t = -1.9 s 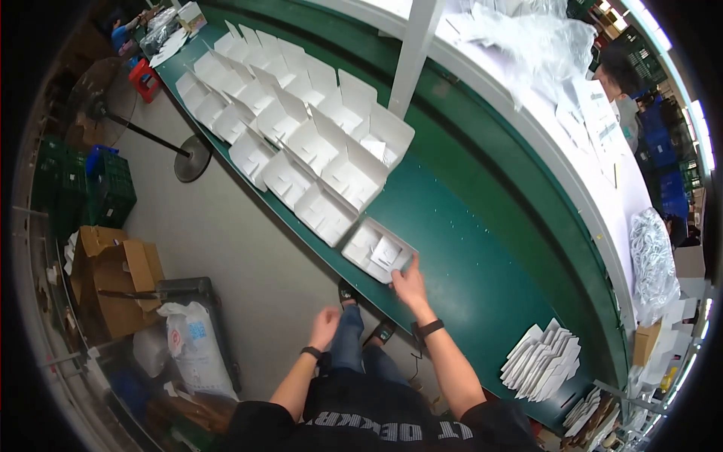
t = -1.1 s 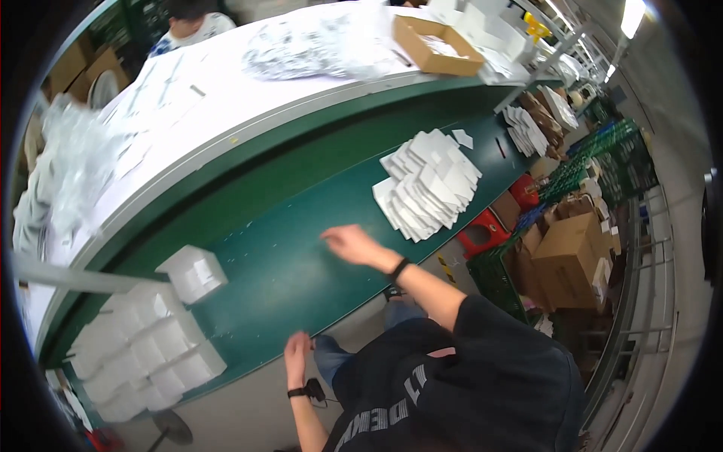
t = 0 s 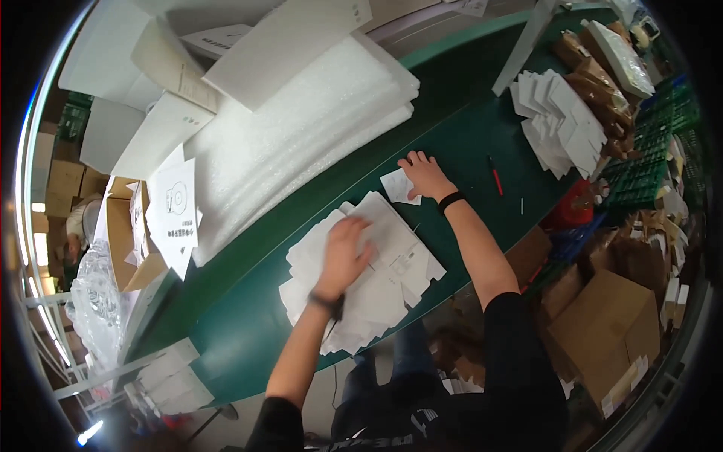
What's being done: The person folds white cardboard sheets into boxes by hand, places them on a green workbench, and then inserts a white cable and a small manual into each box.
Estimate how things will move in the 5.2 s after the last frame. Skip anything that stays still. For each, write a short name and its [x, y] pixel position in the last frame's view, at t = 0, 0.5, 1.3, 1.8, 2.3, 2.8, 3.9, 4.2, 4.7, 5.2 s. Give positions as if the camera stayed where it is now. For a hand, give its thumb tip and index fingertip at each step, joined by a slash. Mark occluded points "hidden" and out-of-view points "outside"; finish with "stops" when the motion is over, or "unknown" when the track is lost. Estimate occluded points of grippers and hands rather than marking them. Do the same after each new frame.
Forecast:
bunch of small paper manuals: [401, 186] [393, 199] [378, 215] [426, 177] [171, 240] [171, 240] [171, 240] [171, 240] hidden hidden
small printed paper manual: hidden hidden hidden hidden hidden hidden [323, 256] [312, 279] [163, 233] [175, 191]
left hand: [369, 245]/[365, 225] [388, 256]/[385, 234] [330, 331]/[310, 314] [337, 331]/[314, 324] [340, 320]/[313, 315] [353, 282]/[321, 286] [335, 268]/[317, 259] [354, 284]/[327, 275] [359, 284]/[320, 277] [354, 280]/[319, 276]
right hand: [413, 191]/[405, 167] [402, 205]/[395, 184] [386, 218]/[377, 203] [431, 182]/[438, 163] [313, 302]/[292, 283] [403, 287]/[383, 267] [326, 241]/[324, 232] [307, 285]/[307, 279] [207, 260]/[167, 217] [347, 281]/[338, 251]

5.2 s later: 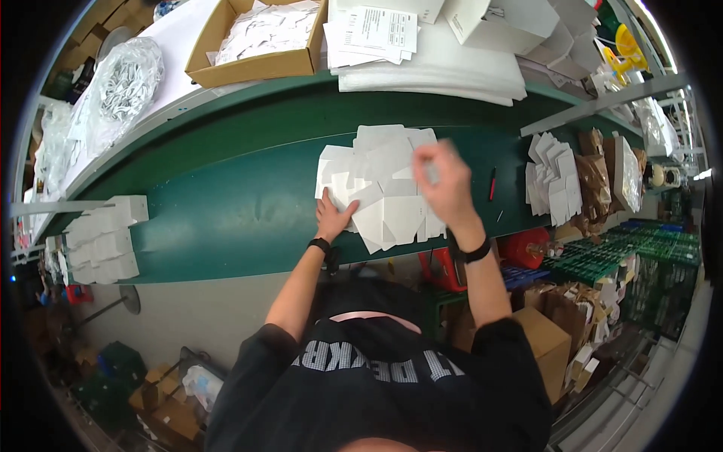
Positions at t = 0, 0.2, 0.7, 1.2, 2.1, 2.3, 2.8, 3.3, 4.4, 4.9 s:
white folding cardboard box: hidden [415, 191] [423, 212] [255, 247] [213, 242] [215, 238] [220, 227] [220, 169] [235, 176] [235, 176]
white folding cardboard box: hidden hidden hidden hidden hidden hidden hidden hidden [434, 189] [522, 199]
left hand: [357, 203]/[323, 186] [362, 205]/[328, 190] [324, 207]/[313, 191] [237, 252]/[254, 220] [218, 257]/[211, 227] [225, 260]/[219, 224] [226, 264]/[213, 203] [225, 243]/[215, 212] [391, 196]/[358, 177] [454, 192]/[420, 173]
right hand: [407, 179]/[415, 155] [414, 218]/[415, 193] [420, 228]/[426, 213] [272, 257]/[276, 235] [240, 246]/[247, 211] [243, 245]/[249, 216] [243, 219]/[258, 197] [225, 199]/[222, 176] [436, 176]/[450, 163] [530, 201]/[534, 202]

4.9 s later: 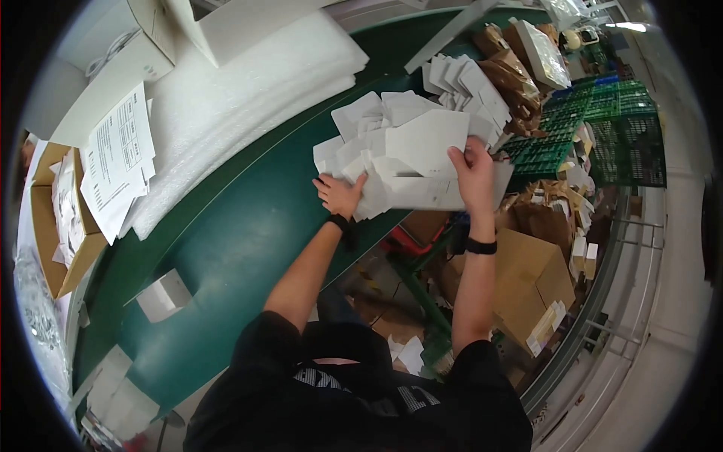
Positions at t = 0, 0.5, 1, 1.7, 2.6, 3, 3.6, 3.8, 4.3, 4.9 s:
white folding cardboard box: [435, 160] [280, 267] [214, 357] [194, 378] [218, 369] [227, 247] [194, 266] stops
white folding cardboard box: hidden hidden hidden hidden hidden hidden hidden [421, 145] [369, 170] [271, 280]
left hand: [362, 177]/[318, 176] [204, 288]/[241, 259] [199, 369]/[180, 316] [184, 372]/[145, 364] [238, 398]/[199, 367] [225, 334]/[203, 316] [245, 307]/[241, 300] [270, 295]/[267, 283] [277, 252]/[283, 228] [253, 332]/[218, 251]
right hand: [445, 157]/[450, 155] [321, 248]/[318, 231] [228, 340]/[218, 332] [220, 386]/[214, 347] [225, 355]/[221, 318] [222, 288]/[210, 278] [380, 159]/[372, 135] [414, 172]/[410, 139] [382, 158]/[377, 149] [300, 254]/[283, 247]

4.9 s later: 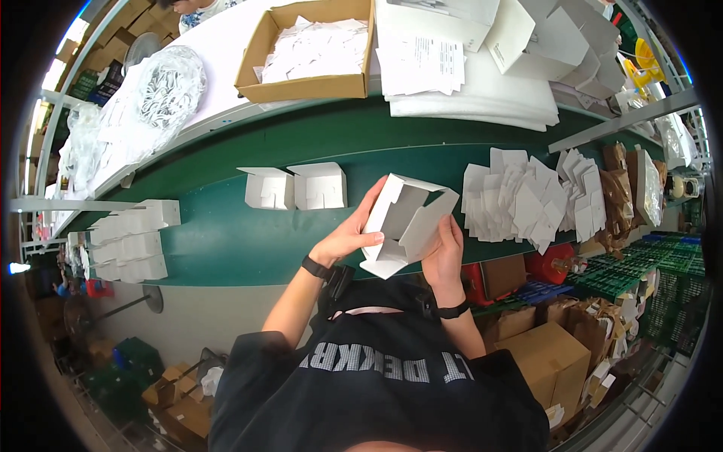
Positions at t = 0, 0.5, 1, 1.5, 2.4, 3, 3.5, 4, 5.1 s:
white folding cardboard box: [407, 224] [395, 226] [398, 213] [402, 224] [397, 215] [357, 183] stops
white folding cardboard box: hidden hidden hidden hidden hidden hidden [511, 199] [510, 205] [397, 207]
left hand: [388, 242]/[384, 177] [387, 240]/[373, 177] [384, 225]/[358, 162] [392, 248]/[405, 220] [375, 256]/[376, 211] [380, 262]/[372, 237] [384, 258]/[377, 238] [399, 254]/[394, 234] [396, 209]/[369, 171]
right hand: [447, 215]/[436, 204] [433, 220]/[435, 198] [416, 237]/[434, 201] [427, 234]/[434, 206] [431, 204]/[420, 187] [357, 204]/[348, 194] [509, 219]/[527, 188] [511, 210]/[522, 185] [434, 222]/[436, 193]

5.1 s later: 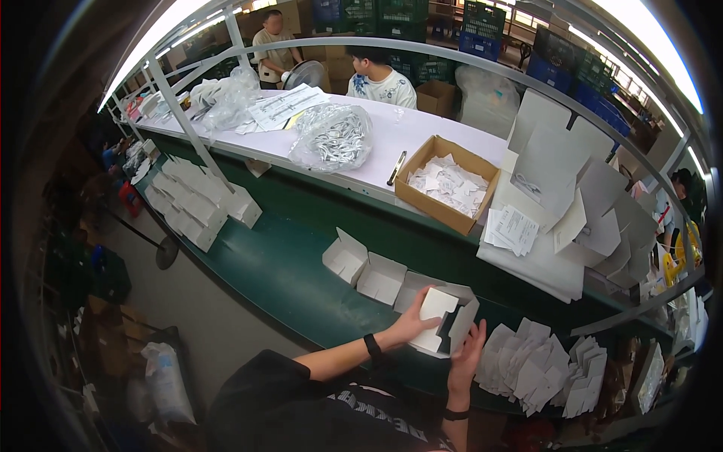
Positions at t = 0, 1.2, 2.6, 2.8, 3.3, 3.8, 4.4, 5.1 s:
white folding cardboard box: [345, 257] [345, 257] [345, 257] [345, 257] [335, 257] [318, 254] stops
white folding cardboard box: [382, 279] [382, 279] [382, 279] [382, 279] [382, 279] [355, 272] stops
white folding cardboard box: [444, 321] [448, 350] [444, 332] [442, 338] [475, 303] [430, 296] stops
white folding cardboard box: hidden hidden hidden hidden hidden hidden [521, 360] [499, 344]
left hand: [442, 322]/[436, 288] [425, 381]/[458, 337] [428, 338]/[435, 296] [428, 344]/[437, 304] [352, 270]/[343, 253] [338, 268]/[335, 257] [431, 304]/[446, 302] [503, 378]/[519, 370]
right hand: [466, 340]/[476, 322] [459, 353]/[466, 339] [459, 342]/[452, 315] [458, 350]/[448, 325] [458, 329]/[457, 321] [419, 314]/[417, 309] [509, 366]/[528, 347] [517, 364]/[528, 357]

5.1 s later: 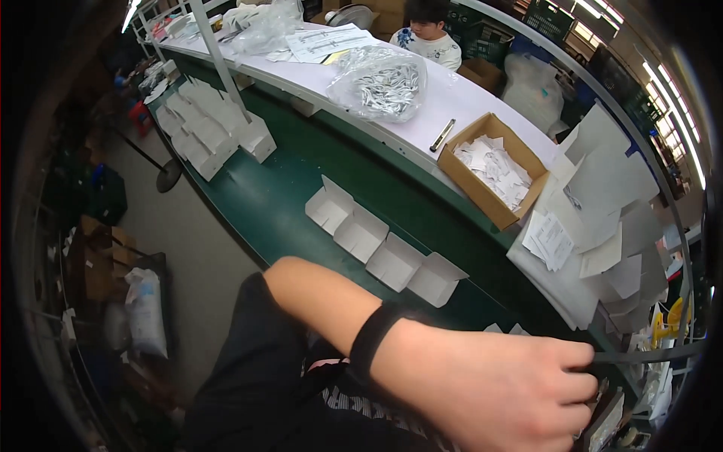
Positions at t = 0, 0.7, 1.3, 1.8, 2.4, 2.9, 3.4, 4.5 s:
white folding cardboard box: [491, 346] [464, 305] [464, 317] [473, 324] [462, 346] [460, 330] [454, 298] [473, 304]
left hand: [526, 414]/[545, 410] [449, 273]/[466, 266] [459, 322]/[463, 272] [460, 330]/[490, 311] [429, 367]/[488, 338] [407, 342]/[445, 318] [379, 258]/[375, 233] [405, 303]/[422, 304]
right hand: [497, 368]/[508, 364] [482, 326]/[480, 312] [477, 343]/[499, 323] [476, 340]/[492, 328] [474, 352]/[485, 334] [455, 344]/[462, 325] [430, 310]/[429, 308] [476, 350]/[482, 341]

